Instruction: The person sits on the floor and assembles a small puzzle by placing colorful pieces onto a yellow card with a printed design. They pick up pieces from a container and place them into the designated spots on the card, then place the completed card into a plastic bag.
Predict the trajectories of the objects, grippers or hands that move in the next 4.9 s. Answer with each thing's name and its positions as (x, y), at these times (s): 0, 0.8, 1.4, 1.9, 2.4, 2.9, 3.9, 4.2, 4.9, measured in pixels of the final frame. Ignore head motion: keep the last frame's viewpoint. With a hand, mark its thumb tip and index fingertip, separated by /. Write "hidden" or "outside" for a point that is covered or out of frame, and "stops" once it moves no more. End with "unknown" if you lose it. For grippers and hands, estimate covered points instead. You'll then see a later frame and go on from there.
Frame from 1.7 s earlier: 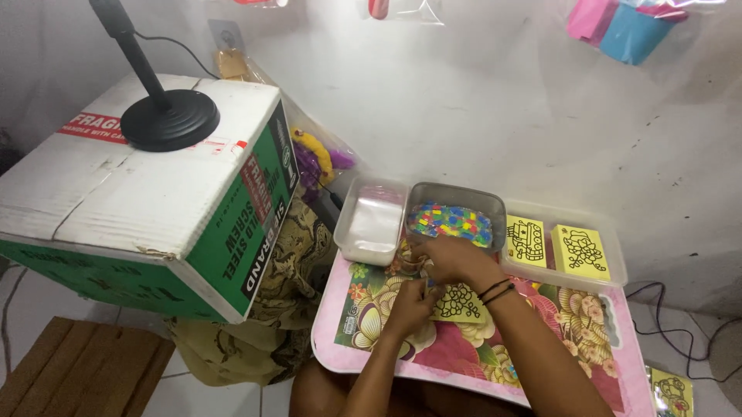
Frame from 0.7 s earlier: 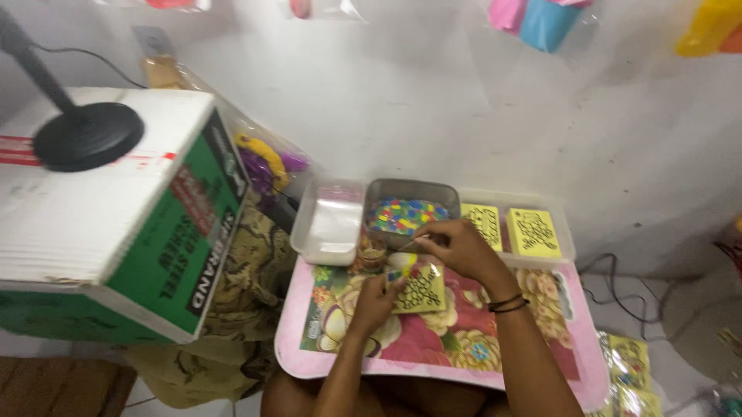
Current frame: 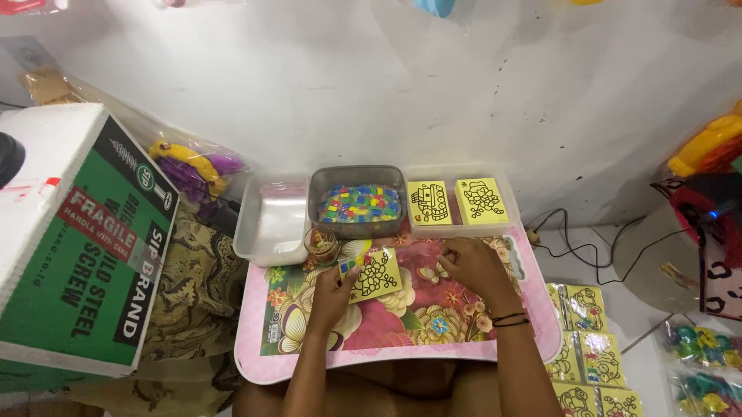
left hand: (359, 266)/(361, 283) (358, 262)/(363, 278) (359, 262)/(363, 275) (359, 263)/(362, 279) (357, 264)/(358, 278) (355, 261)/(357, 276) (371, 277)/(366, 268) (368, 272)/(362, 266) (369, 270)/(358, 266)
right hand: (440, 260)/(446, 261) (442, 262)/(445, 252) (451, 261)/(455, 247) (452, 255)/(449, 250) (450, 258)/(451, 253) (440, 248)/(443, 240) (396, 270)/(395, 260) (393, 257)/(390, 265) (413, 258)/(417, 273)

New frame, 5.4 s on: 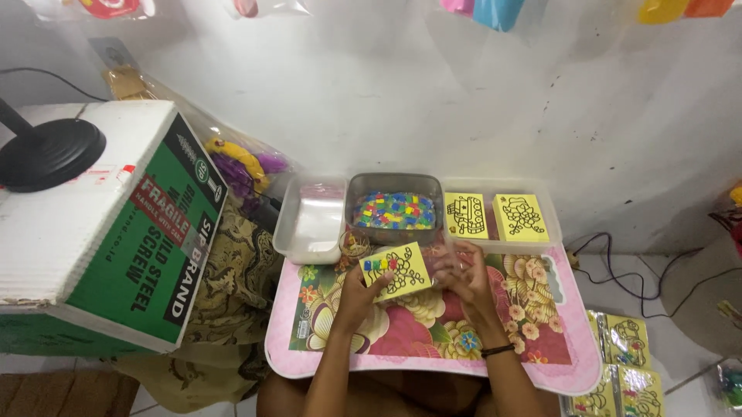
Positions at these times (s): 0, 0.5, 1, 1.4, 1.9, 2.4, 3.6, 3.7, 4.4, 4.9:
yellow flower-design card in clear bag with colorful pieces: (397, 272) (429, 285) (430, 292) (422, 284) (419, 285) (423, 293) (426, 299) (427, 299) (428, 294) (422, 290)
left hand: (401, 272)/(390, 270) (411, 286)/(417, 288) (408, 272)/(407, 270) (400, 267)/(398, 264) (399, 269)/(398, 263) (397, 270)/(396, 266) (398, 270)/(401, 272) (398, 269)/(401, 274) (402, 275)/(406, 277) (397, 270)/(399, 274)
right hand: (437, 272)/(458, 240) (456, 264)/(484, 237) (449, 267)/(467, 239) (442, 272)/(454, 247) (443, 272)/(458, 246) (443, 274)/(457, 246) (440, 273)/(434, 269) (440, 272)/(434, 270) (444, 267)/(440, 261) (436, 273)/(441, 250)

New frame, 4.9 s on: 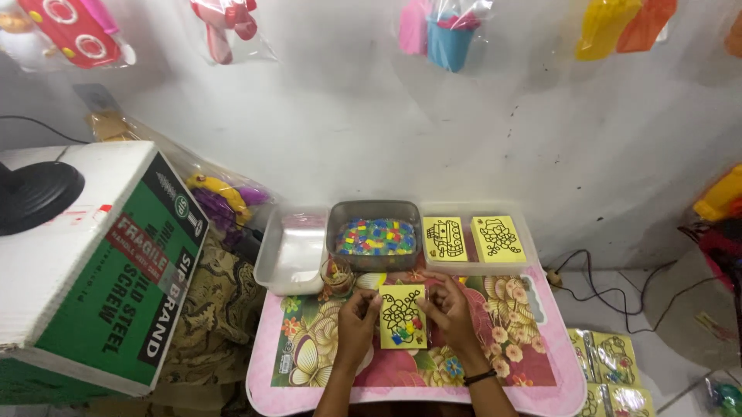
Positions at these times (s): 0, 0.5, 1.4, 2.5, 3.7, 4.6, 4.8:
yellow flower-design card in clear bag with colorful pieces: (402, 316) (417, 313) (673, 362) (604, 353) (644, 357) hidden hidden
left hand: (379, 297)/(382, 301) (385, 298)/(388, 295) (377, 298)/(379, 296) (371, 301)/(371, 300) (369, 307)/(372, 304) (346, 297)/(351, 289) (300, 254)/(306, 252)
right hand: (417, 299)/(422, 275) (427, 296)/(438, 273) (693, 355)/(716, 348) (595, 336)/(606, 337) (578, 298)/(578, 293) (429, 309)/(434, 311) (430, 307)/(435, 309)

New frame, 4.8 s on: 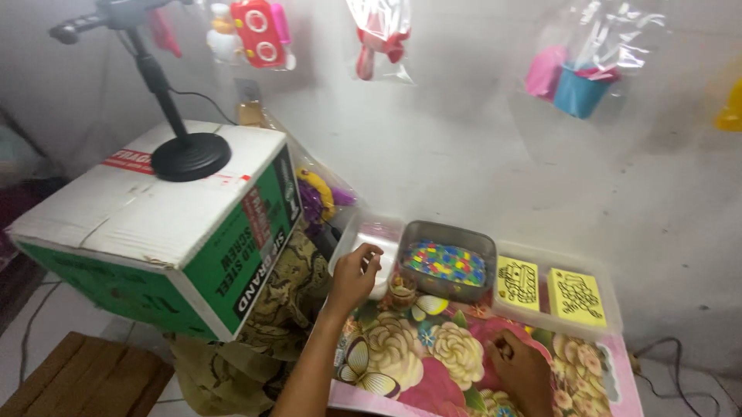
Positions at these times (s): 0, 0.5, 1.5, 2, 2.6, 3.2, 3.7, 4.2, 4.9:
clear plastic bag: (378, 249) (373, 252) (469, 289) (490, 341) (482, 331) (482, 339) (483, 335) (487, 338) (485, 343)
left hand: (378, 257)/(382, 256) (374, 270)/(367, 266) (435, 297)/(432, 299) (470, 346)/(480, 331) (448, 322)/(452, 308) (442, 317)/(442, 332) (448, 325)/(443, 334) (449, 330)/(448, 330) (450, 331)/(455, 342)
right hand: (489, 345)/(493, 349) (492, 341)/(495, 347) (511, 337)/(494, 343) (496, 346)/(497, 343) (516, 340)/(515, 334) (517, 337)/(513, 346) (514, 338)/(512, 334) (512, 350)/(499, 339) (519, 342)/(495, 354)

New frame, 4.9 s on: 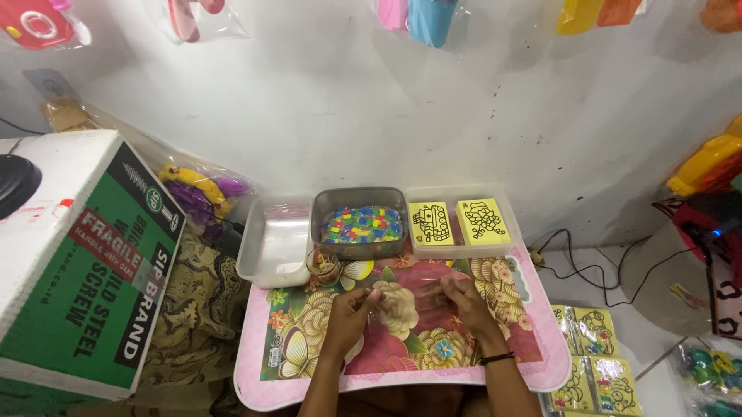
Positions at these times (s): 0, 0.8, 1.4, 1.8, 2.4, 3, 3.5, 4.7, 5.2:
yellow card with tank drawing: (430, 224) (430, 224) (430, 224) (430, 224) (430, 224) (430, 224) (430, 224) (481, 207) (459, 257)
left hand: (378, 292)/(385, 300) (378, 294)/(384, 302) (375, 289)/(381, 302) (376, 290)/(381, 298) (375, 289)/(379, 301) (367, 285)/(377, 287) stops
right hand: (441, 280)/(424, 298) (440, 280)/(419, 282) (438, 282)/(426, 306) (441, 280)/(421, 284) (440, 280)/(425, 282) (476, 238)/(469, 241) (438, 233)/(453, 233) (473, 229)/(478, 222) (451, 278)/(487, 243)

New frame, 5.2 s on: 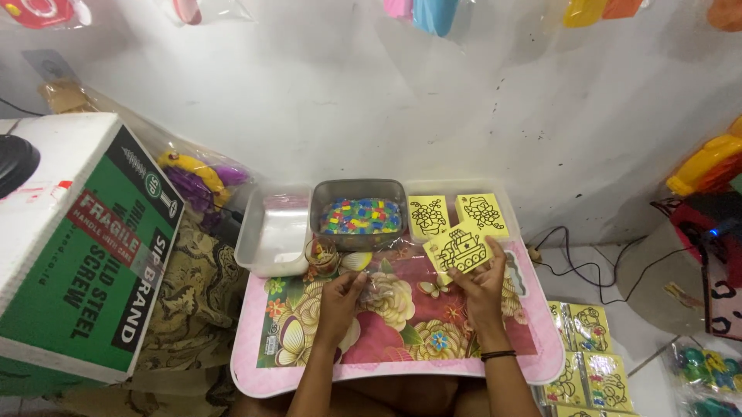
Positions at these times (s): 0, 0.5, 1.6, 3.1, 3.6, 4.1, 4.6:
yellow card with tank drawing: (458, 251) (465, 257) (443, 269) (414, 276) (405, 279) (391, 286) (391, 283)
left hand: (363, 275)/(373, 279) (370, 278)/(378, 281) (378, 286)/(387, 285) (382, 290)/(384, 289) (381, 288)/(381, 276) stops
right hand: (450, 271)/(487, 238) (466, 268)/(498, 261) (445, 278)/(463, 253) (445, 276)/(445, 265) (443, 277)/(436, 264) (432, 286)/(423, 277) (447, 276)/(438, 278)

